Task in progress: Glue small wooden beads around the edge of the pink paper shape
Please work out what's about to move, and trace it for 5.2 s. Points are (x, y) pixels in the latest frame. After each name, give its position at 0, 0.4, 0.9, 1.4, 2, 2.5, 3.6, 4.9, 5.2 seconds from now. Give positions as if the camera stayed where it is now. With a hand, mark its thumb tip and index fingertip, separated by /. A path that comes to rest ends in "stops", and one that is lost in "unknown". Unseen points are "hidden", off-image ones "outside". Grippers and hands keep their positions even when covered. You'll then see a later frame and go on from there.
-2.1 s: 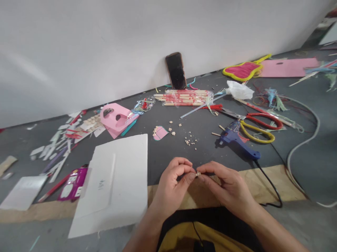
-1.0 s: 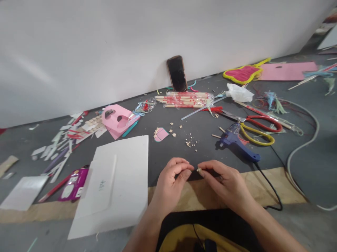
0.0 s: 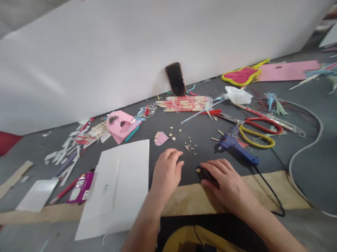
blue hot glue gun: (235, 147) (235, 147) (235, 147) (235, 147) (235, 147) (235, 147) (236, 146) (231, 178) (230, 178)
small wooden bead: hidden hidden (188, 148) (205, 170) (203, 176) (203, 181) (187, 169) stops
left hand: (180, 161)/(184, 154) (182, 147)/(186, 145) (184, 145)/(188, 148) (205, 168)/(202, 168) (206, 175)/(203, 181) (206, 181)/(204, 184) (184, 169)/(185, 172) stops
right hand: (206, 175)/(201, 165) (225, 170)/(215, 165) (220, 171)/(212, 168) (215, 174)/(211, 169) (211, 179)/(202, 178) (210, 182)/(201, 182) (237, 158)/(241, 142) (236, 186)/(221, 187) (234, 187)/(223, 192)

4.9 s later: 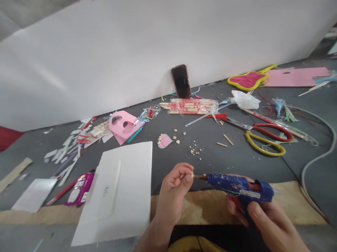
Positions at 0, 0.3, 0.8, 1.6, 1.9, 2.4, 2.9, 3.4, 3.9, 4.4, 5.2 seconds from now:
blue hot glue gun: (241, 188) (240, 188) (240, 189) (240, 189) (241, 189) (263, 165) (245, 153) (251, 155) stops
wooden bead flower cluster: (204, 176) (204, 176) (204, 176) (204, 176) (204, 176) (204, 176) (204, 176) (206, 174) (203, 181) (204, 186) (204, 187)
small wooden bead: (193, 176) (193, 176) (194, 177) (194, 177) (193, 177) (189, 172) (188, 172) (191, 174) (198, 180) (202, 185) hidden
left hand: (192, 174)/(193, 177) (191, 174)/(193, 178) (192, 175)/(194, 179) (193, 175)/(194, 179) (192, 174)/(193, 179) (187, 170)/(189, 174) (186, 172)/(188, 176) (188, 172)/(191, 176) (197, 177)/(198, 183) (202, 181)/(202, 188) (204, 184)/(203, 190)
right hand: (248, 198)/(229, 197) (246, 199)/(232, 203) (245, 198)/(230, 188) (245, 200)/(230, 183) (244, 199)/(230, 183) (257, 173)/(250, 154) (242, 163)/(242, 151) (206, 175)/(209, 175) (205, 182)/(204, 181) (206, 185)/(203, 182) (207, 190)/(205, 189)

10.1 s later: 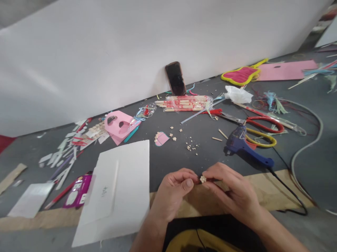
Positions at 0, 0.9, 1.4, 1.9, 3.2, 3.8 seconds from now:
wooden bead flower cluster: (203, 179) (200, 181) (199, 183) (196, 183) (195, 175) (196, 177)
left hand: (195, 180)/(199, 183) (196, 181)/(200, 183) (198, 182)/(200, 185) (195, 180)/(198, 185) (194, 172)/(198, 175) (195, 173)/(200, 179)
right hand: (207, 182)/(203, 179) (204, 184)/(199, 181) (203, 186)/(198, 184) (203, 185)/(198, 176) (203, 177)/(195, 168) (204, 176)/(201, 181)

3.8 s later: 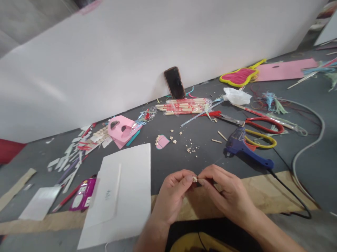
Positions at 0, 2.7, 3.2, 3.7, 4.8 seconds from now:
blue hot glue gun: (245, 148) (245, 148) (245, 148) (237, 142) (187, 121)
wooden bead flower cluster: (195, 179) (163, 136) (163, 135) stops
left hand: (193, 175)/(198, 182) (162, 135)/(160, 136) (152, 144)/(146, 154) (149, 171)/(148, 162) (146, 171)/(150, 166)

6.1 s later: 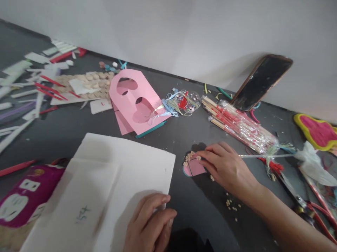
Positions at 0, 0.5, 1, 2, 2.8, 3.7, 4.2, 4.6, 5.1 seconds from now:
wooden bead flower cluster: (209, 168) (209, 168) (209, 168) (209, 168) (209, 168) (209, 168) (202, 160) stops
wooden bead flower cluster: (212, 178) (212, 178) (212, 178) (212, 178) (212, 178) (213, 178) (212, 174) (211, 172) (210, 169)
left hand: (164, 216)/(174, 215) (164, 216)/(174, 216) (164, 216)/(174, 215) (164, 215)/(174, 212) (163, 215)/(174, 213) (198, 198)/(205, 180) (199, 197)/(201, 177) stops
right hand: (202, 159)/(196, 154) (201, 155)/(199, 152) (198, 152)/(197, 151) (211, 155)/(210, 155) (203, 157)/(206, 155) (217, 180)/(216, 177) (205, 161)/(206, 160) (206, 162)/(208, 158) (212, 170)/(211, 167)

